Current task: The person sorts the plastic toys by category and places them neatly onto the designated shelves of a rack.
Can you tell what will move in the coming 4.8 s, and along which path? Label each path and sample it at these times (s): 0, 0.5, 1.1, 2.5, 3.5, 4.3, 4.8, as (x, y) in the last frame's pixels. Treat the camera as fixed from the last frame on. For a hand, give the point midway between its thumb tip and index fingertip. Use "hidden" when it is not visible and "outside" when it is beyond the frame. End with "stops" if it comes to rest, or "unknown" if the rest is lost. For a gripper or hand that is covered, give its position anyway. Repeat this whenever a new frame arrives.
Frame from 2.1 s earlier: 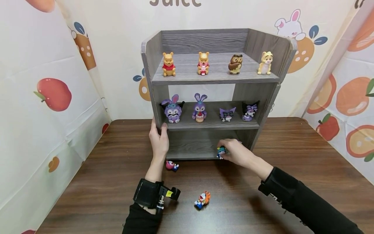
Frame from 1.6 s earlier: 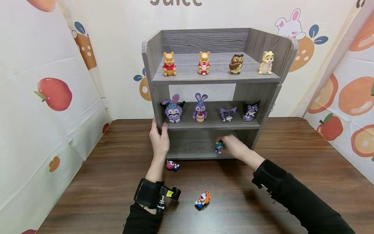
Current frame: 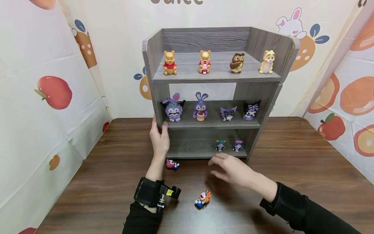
small figurine with orange hat: (203, 200) (203, 200) (203, 199) (207, 184) (208, 180) (200, 158) (200, 148)
right hand: (211, 171) (205, 192) (203, 198) (208, 185) (207, 181) (198, 159) (198, 149)

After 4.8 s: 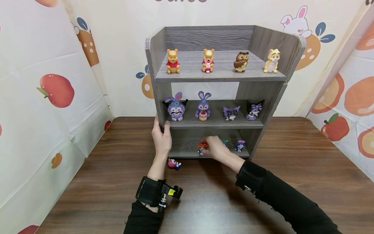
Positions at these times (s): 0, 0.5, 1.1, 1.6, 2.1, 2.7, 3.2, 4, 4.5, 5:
left hand: (163, 115) (163, 115) (163, 115) (163, 115) (163, 115) (163, 115) (164, 115) (155, 108) (188, 129) (179, 154)
right hand: (200, 148) (200, 146) (203, 140) (219, 140) (259, 114) (271, 110) (267, 112) stops

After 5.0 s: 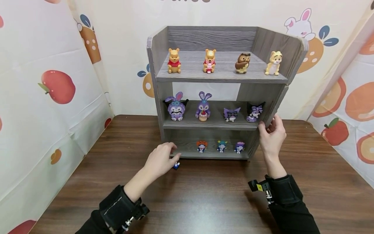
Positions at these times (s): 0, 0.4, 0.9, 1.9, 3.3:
small figurine with pink hat: (176, 165) (176, 165) (175, 164) (177, 158) (183, 145)
left hand: (178, 154) (170, 162) (172, 162) (176, 158) (180, 147)

